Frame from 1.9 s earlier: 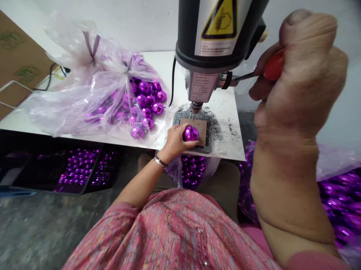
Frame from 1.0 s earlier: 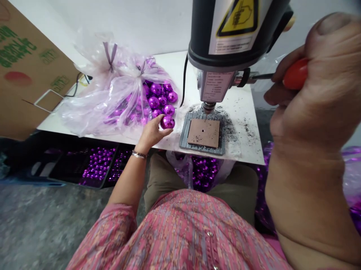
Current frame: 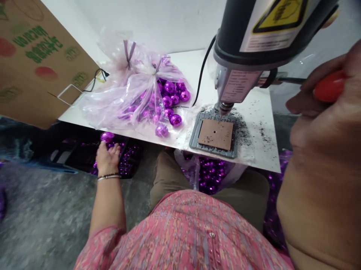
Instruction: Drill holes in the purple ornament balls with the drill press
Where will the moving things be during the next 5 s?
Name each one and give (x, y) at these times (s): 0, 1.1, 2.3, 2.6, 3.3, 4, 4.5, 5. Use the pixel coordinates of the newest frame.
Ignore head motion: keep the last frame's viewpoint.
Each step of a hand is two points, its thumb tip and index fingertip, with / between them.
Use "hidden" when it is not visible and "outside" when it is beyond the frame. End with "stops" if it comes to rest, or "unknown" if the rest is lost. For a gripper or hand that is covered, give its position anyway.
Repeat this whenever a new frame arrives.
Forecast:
drill press feed lever with red knob: (328, 86) (327, 90) (333, 91) (328, 92) (292, 115) (266, 128) (360, 46) (342, 68)
purple ornament ball: (175, 119) (215, 121) (220, 125) (226, 127) (221, 126) (221, 127) (221, 148) hidden
left hand: (106, 135)/(111, 136) (212, 125)/(210, 121) (210, 133)/(213, 117) (218, 136)/(221, 118) (220, 135)/(217, 121) (222, 135)/(218, 123) (226, 163)/(223, 139) (166, 130)/(168, 131)
right hand: outside/(310, 79) outside/(311, 90) unknown

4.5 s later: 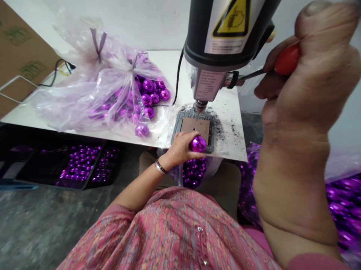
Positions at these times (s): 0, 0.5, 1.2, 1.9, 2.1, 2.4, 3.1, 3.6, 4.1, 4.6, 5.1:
drill press feed lever with red knob: (287, 60) (278, 76) (273, 83) (273, 84) (271, 84) (272, 83) (273, 87) (253, 93) (246, 104) (266, 93) (274, 82)
purple ornament ball: (142, 130) (141, 131) (141, 131) (152, 125) (172, 126) (182, 122) (193, 124) (195, 125) (196, 126) (196, 126) (198, 167)
left hand: (205, 159)/(202, 137) (146, 130)/(149, 131) (141, 122)/(148, 121) (154, 133)/(151, 114) (175, 134)/(173, 120) (186, 123)/(183, 119) (196, 131)/(193, 117) (197, 134)/(196, 120) (198, 134)/(196, 120) (200, 134)/(196, 121) (187, 135)/(185, 121)
right hand: (306, 3)/(279, 59) (293, 31)/(267, 66) (289, 45)/(265, 84) (303, 40)/(270, 84) (297, 42)/(268, 85) (290, 41)/(267, 82) (326, 16)/(268, 88) (257, 86)/(250, 106) (244, 105)/(236, 114) (290, 66)/(257, 98) (291, 41)/(273, 69)

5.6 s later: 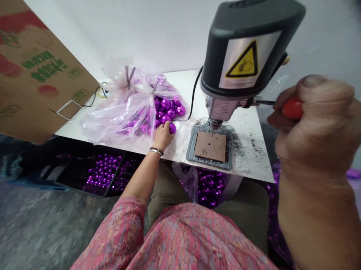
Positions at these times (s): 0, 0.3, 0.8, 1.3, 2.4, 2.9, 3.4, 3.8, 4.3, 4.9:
drill press feed lever with red knob: (292, 108) (291, 110) (290, 110) (294, 115) (265, 124) (256, 141) (302, 96) (295, 106) (294, 107) (295, 112)
purple ornament ball: (171, 128) (184, 130) (202, 136) (208, 137) (212, 139) (212, 139) (215, 167) hidden hidden hidden
purple ornament ball: hidden (169, 130) (169, 130) (169, 130) (169, 130) (169, 130) (169, 130) (170, 130) (179, 129) (205, 137)
left hand: (172, 134)/(170, 122) (183, 127)/(184, 126) (206, 138)/(205, 134) (211, 143)/(209, 131) (216, 147)/(212, 134) (216, 147)/(212, 135) (219, 183)/(217, 157) (166, 126)/(168, 124) (184, 130)/(179, 121) (209, 141)/(206, 130)
right hand: (310, 76)/(277, 105) (308, 77)/(273, 108) (307, 78)/(283, 112) outside/(285, 114) (265, 123)/(257, 133) (265, 130)/(251, 137) (309, 59)/(295, 85) (308, 73)/(289, 101) (304, 77)/(289, 103) (351, 57)/(283, 105)

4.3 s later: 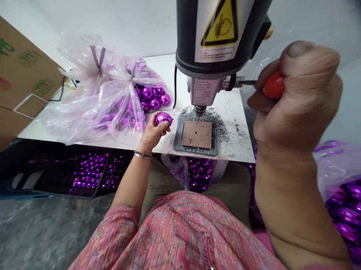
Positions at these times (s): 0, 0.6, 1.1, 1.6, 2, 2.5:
drill press feed lever with red knob: (274, 85) (274, 89) (265, 93) (249, 97) (244, 110) (273, 85)
purple ornament ball: (164, 120) (191, 126) (196, 127) stops
left hand: (169, 120)/(163, 111) (194, 130)/(192, 119) (198, 135)/(200, 123) (200, 137)/(199, 122) (201, 137)/(197, 121) (202, 136)/(198, 124)

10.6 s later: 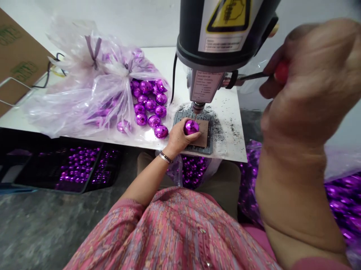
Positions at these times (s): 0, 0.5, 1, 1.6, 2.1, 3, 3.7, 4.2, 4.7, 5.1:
drill press feed lever with red knob: (280, 73) (284, 72) (282, 76) (275, 81) (274, 81) (265, 90) (245, 109) (249, 109) (289, 53) (285, 64)
purple ornament ball: (161, 131) (162, 132) (171, 129) (183, 127) (188, 125) (193, 125) (194, 125) (195, 127) (197, 171) hidden
left hand: (199, 134)/(192, 124) (165, 129)/(162, 125) unknown
right hand: (302, 31)/(267, 73) (301, 22)/(267, 52) (299, 36)/(270, 69) (291, 34)/(285, 70) (306, 38)/(278, 69) (265, 63)/(268, 88) (247, 108)/(237, 119) (267, 91)/(248, 108) (302, 11)/(272, 44) (303, 16)/(266, 59)

